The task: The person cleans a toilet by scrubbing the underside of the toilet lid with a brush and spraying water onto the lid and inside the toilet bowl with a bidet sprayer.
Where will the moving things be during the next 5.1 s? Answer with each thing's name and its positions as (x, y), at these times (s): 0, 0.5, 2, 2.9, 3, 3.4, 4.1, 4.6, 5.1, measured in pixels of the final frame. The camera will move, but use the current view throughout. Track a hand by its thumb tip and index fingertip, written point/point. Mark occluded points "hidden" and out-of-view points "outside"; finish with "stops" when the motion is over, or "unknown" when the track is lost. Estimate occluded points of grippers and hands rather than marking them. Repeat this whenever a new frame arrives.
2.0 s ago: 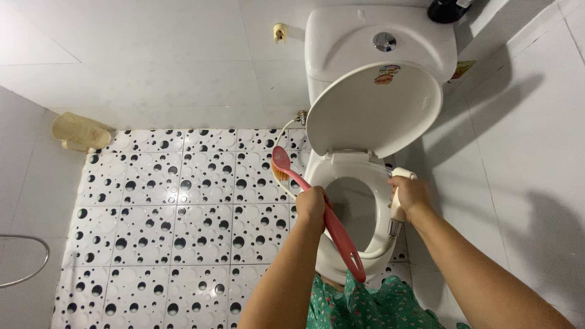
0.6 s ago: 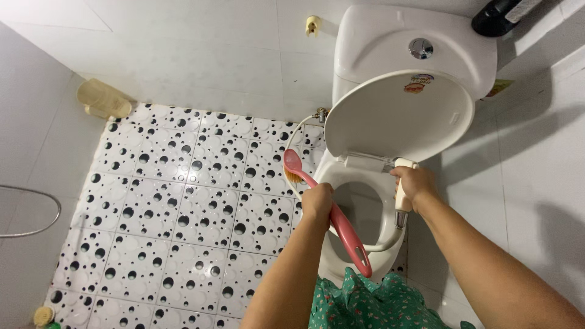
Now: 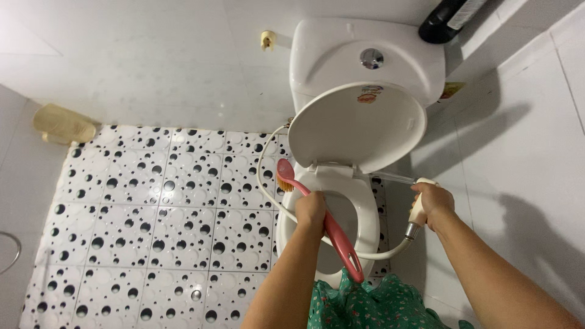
pink toilet brush: (325, 218) (321, 215) (313, 220) (302, 221) (303, 224) (311, 226) (327, 229) (308, 242) (276, 247)
white bidet sprayer with hose: (420, 207) (396, 205) (415, 209) (359, 197) (360, 197) (390, 198) (374, 211) (382, 222) (375, 241)
left hand: (320, 195)/(323, 201) (317, 192)/(320, 198) (313, 201)/(313, 204) (303, 208)/(303, 210) (300, 209)/(302, 212) (309, 210)/(311, 211) (325, 212)/(328, 214) (309, 225)/(311, 225) (278, 229)/(282, 231)
right hand: (414, 187)/(419, 189) (386, 186)/(389, 192) (410, 190)/(416, 192) (346, 180)/(351, 184) (347, 181)/(351, 184) (380, 182)/(385, 181) (365, 191)/(369, 194) (379, 201)/(380, 205) (377, 223)/(382, 224)

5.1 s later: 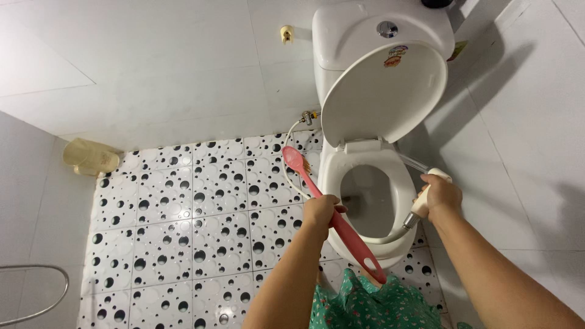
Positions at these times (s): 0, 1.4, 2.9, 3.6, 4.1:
pink toilet brush: (334, 217) (313, 206) (326, 184) (341, 184) (386, 160)
white bidet sprayer with hose: (425, 196) (326, 184) (337, 149) (344, 142) (389, 122)
white toilet seat ring: (368, 202) (379, 211) (389, 114) (377, 100) (385, 94)
left hand: (334, 198)/(335, 202) (318, 191)/(320, 200) (330, 164)/(329, 174) (339, 159)/(340, 166) (386, 138)/(382, 148)
right hand: (424, 177)/(427, 179) (363, 252)/(372, 237) (383, 95)/(396, 86) (381, 66)/(382, 54) (393, 113)/(386, 129)

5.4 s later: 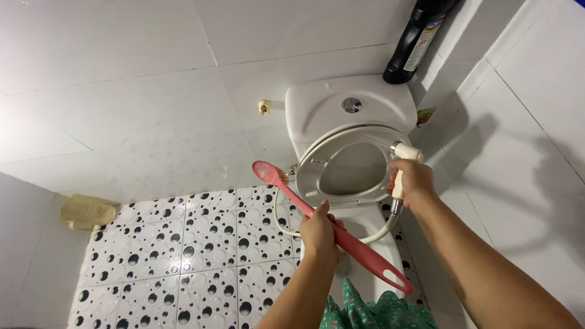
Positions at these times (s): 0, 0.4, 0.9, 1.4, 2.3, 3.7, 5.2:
pink toilet brush: (332, 228) (332, 230) (342, 238) (353, 238) (331, 271) (279, 294) (314, 292)
white bidet sprayer with hose: (401, 175) (393, 176) (401, 179) (429, 174) (445, 256) (372, 245) (397, 256)
left hand: (326, 203)/(323, 210) (322, 206)/(320, 213) (321, 210)/(330, 218) (331, 211)/(342, 215) (322, 241)/(327, 245) (267, 263)/(274, 266) (297, 264)/(303, 265)
right hand: (391, 163)/(393, 168) (378, 166)/(385, 171) (386, 171)/(389, 172) (418, 162)/(422, 167) (435, 240)/(442, 247) (360, 232)/(364, 237) (381, 246)/(389, 250)

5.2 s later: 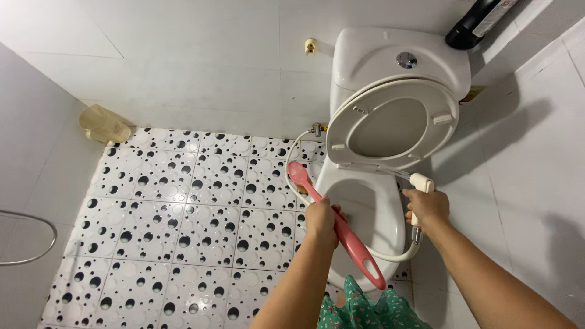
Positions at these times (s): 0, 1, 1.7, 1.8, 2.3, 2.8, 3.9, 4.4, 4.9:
pink toilet brush: (337, 224) (361, 223) (324, 234) (319, 236) (305, 246) (309, 244) (364, 222) (353, 231) (326, 253)
white bidet sprayer with hose: (420, 204) (443, 202) (394, 210) (391, 214) (378, 244) (392, 226) (459, 212) (453, 249) (429, 297)
left hand: (324, 197)/(328, 199) (345, 199)/(353, 205) (310, 208)/(318, 214) (306, 210)/(314, 215) (293, 219)/(302, 226) (300, 215)/(307, 221) (356, 194)/(361, 202) (347, 204)/(352, 211) (322, 223)/(327, 231)
right hand: (406, 194)/(411, 199) (431, 190)/(435, 196) (380, 199)/(383, 203) (375, 204)/(380, 209) (363, 234)/(368, 239) (380, 213)/(384, 219) (450, 199)/(455, 205) (447, 233)/(451, 239) (424, 279)/(434, 290)

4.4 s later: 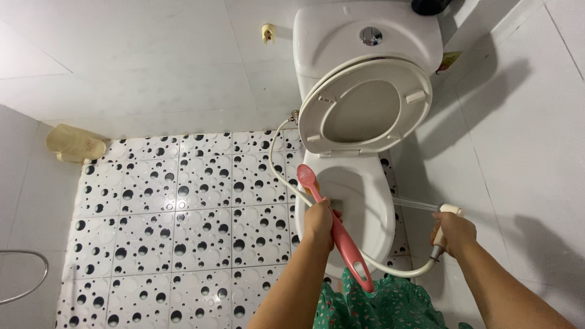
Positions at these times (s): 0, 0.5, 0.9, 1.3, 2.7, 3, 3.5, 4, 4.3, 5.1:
pink toilet brush: (335, 227) (311, 251) (293, 260) (275, 262) (330, 236) (335, 231) (325, 233) (309, 241) (315, 236) (328, 233)
white bidet sprayer with hose: (443, 230) (424, 282) (397, 284) (370, 267) (426, 208) (424, 194) (388, 190) (370, 201) (387, 188) (435, 236)
left hand: (325, 199)/(333, 206) (303, 221)/(310, 228) (285, 231)/(293, 237) (265, 234)/(275, 241) (315, 212)/(324, 217) (319, 207)/(329, 211) (306, 211)/(314, 214) (288, 222)/(296, 223) (294, 216)/(303, 218) (316, 207)/(324, 212)
right hand: (435, 215)/(440, 220) (417, 264)/(429, 274) (386, 267)/(394, 276) (357, 248)/(366, 254) (409, 200)/(418, 204) (407, 187)/(417, 188) (371, 188)/(377, 186) (355, 201)/(361, 200) (370, 185)/(377, 186) (423, 223)/(433, 231)

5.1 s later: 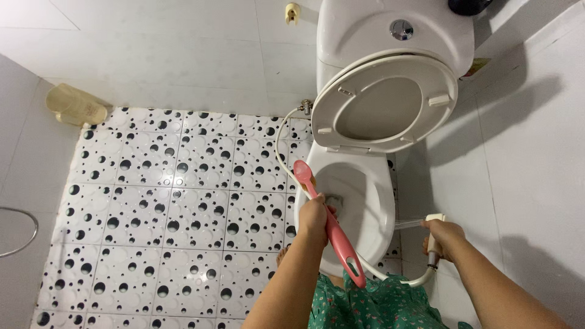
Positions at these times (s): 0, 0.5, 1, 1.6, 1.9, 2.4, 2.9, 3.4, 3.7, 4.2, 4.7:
pink toilet brush: (329, 222) (301, 228) (284, 232) (308, 226) (314, 221) (315, 221) (314, 227) (298, 239) (284, 242) (278, 246) (295, 242)
white bidet sprayer with hose: (435, 238) (405, 211) (368, 234) (413, 199) (405, 179) (374, 179) (395, 174) (414, 220) (396, 234) (373, 208) (371, 208)
left hand: (320, 194)/(328, 201) (294, 201)/(301, 207) (272, 206)/(282, 213) (292, 201)/(303, 207) (296, 200)/(306, 203) (294, 197)/(305, 202) (297, 203)/(306, 206) (284, 211)/(293, 217) (271, 215)/(278, 220) (264, 219)/(272, 223) (278, 217)/(287, 221)
right hand: (424, 224)/(433, 233) (393, 199)/(399, 204) (351, 228)/(357, 228) (397, 191)/(407, 194) (388, 171)/(397, 175) (354, 177)/(363, 175) (381, 167)/(389, 171) (403, 209)/(415, 214) (382, 223)/(390, 227) (360, 198)/(368, 201) (356, 201)/(365, 203)

